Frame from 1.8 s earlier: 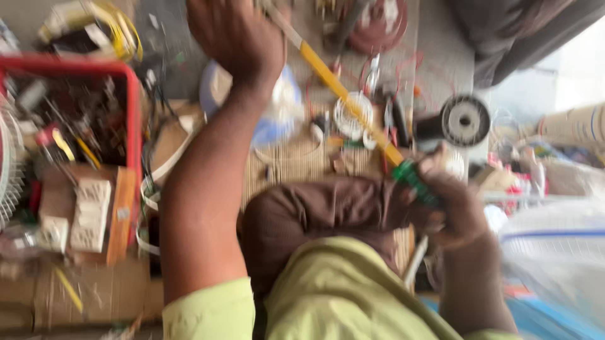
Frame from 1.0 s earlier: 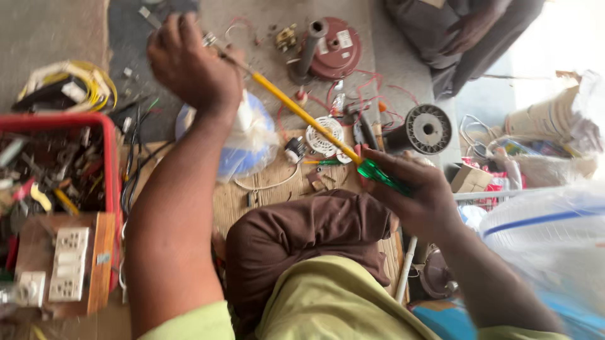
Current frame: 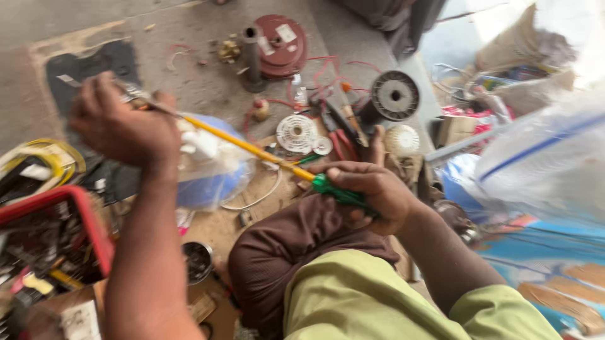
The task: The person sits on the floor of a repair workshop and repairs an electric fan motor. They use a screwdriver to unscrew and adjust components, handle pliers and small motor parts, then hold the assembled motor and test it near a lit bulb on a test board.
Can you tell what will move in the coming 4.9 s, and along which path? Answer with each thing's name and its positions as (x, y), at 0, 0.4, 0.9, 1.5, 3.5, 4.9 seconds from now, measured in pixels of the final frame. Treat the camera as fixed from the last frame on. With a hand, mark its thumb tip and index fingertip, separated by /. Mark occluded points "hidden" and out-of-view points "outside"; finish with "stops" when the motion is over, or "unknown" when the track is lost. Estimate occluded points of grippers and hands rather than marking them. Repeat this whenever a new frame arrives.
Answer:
long yellow screwdriver with green handle: (265, 155) (257, 155) (267, 134) (268, 135) (278, 137) (270, 140)
metal fan motor with shaft: (123, 102) (123, 98) (130, 91) (129, 94) (140, 86) (148, 99)
left hand: (149, 110)/(112, 80) (154, 103)/(115, 78) (165, 87)/(117, 67) (165, 88)/(114, 65) (167, 78)/(133, 78) (157, 79)/(143, 92)
right hand: (334, 174)/(309, 165) (336, 196)/(323, 180) (350, 178)/(335, 159) (350, 180)/(341, 153) (363, 168)/(340, 153) (344, 186)/(330, 163)

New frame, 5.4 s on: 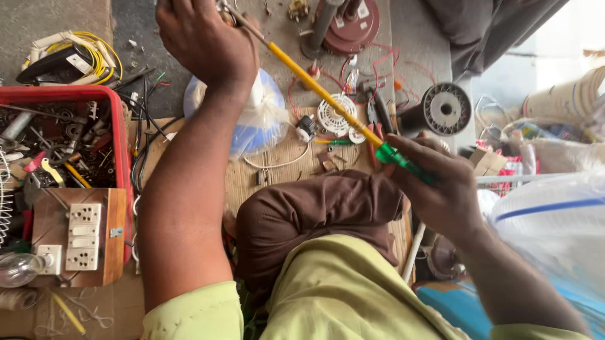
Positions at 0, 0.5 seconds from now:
left hand: (231, 18)/outside (236, 14)/(213, 17)
right hand: (396, 169)/(397, 135) (400, 162)/(384, 150)

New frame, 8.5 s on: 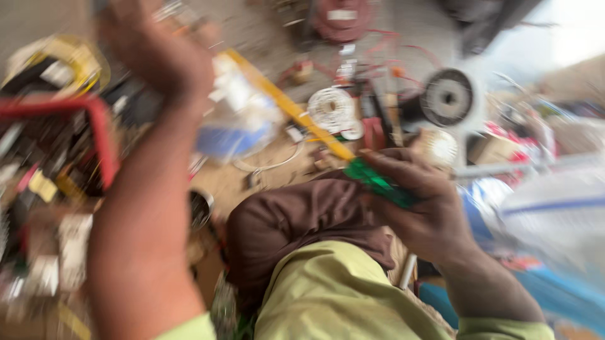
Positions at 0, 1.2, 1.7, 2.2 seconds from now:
long yellow screwdriver with green handle: (304, 121) (287, 148) (290, 144) (284, 123)
right hand: (368, 200)/(363, 157) (346, 271)/(341, 253) (358, 279)/(346, 250) (353, 243)/(345, 215)

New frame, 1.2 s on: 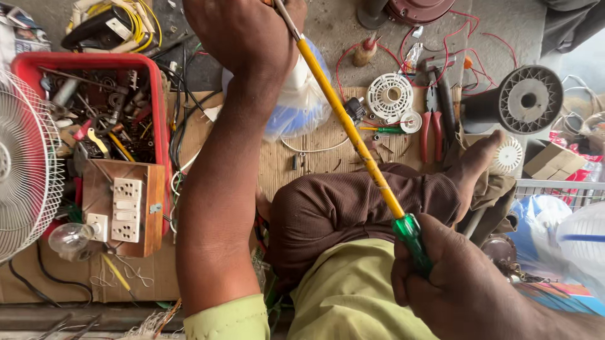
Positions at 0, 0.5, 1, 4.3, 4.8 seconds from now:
long yellow screwdriver with green handle: (355, 138) (358, 134) (370, 112) (379, 124) (387, 117)
right hand: (404, 280)/(403, 260) (417, 291)/(408, 258) (429, 257)/(422, 225) (452, 191)/(450, 166) (461, 179)/(459, 160)

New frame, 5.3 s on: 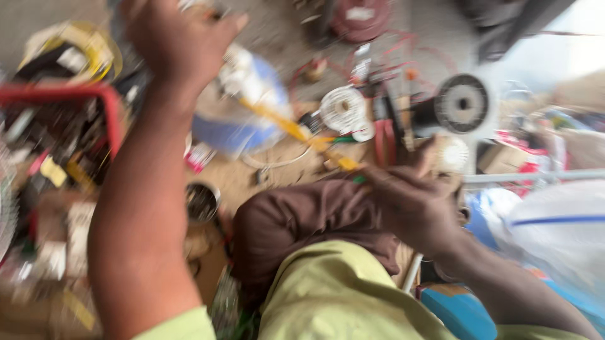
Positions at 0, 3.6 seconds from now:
long yellow screwdriver with green handle: (310, 139) (330, 132)
metal fan motor with shaft: (189, 13) (214, 45)
left hand: (233, 28)/outside (213, 37)/(211, 47)
right hand: (378, 197)/(367, 171) (402, 170)/(400, 148)

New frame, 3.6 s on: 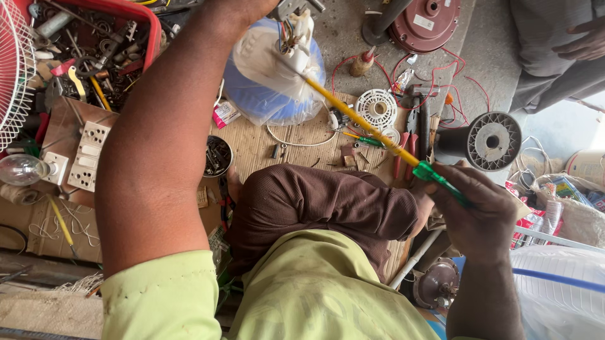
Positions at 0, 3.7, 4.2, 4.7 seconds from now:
long yellow screwdriver with green handle: (371, 129) (329, 141) (340, 134) (271, 222)
metal fan motor with shaft: (285, 4) hidden hidden outside
right hand: (430, 188)/(437, 166) (374, 274)/(367, 247) (365, 250)/(362, 224) (317, 229)/(303, 215)

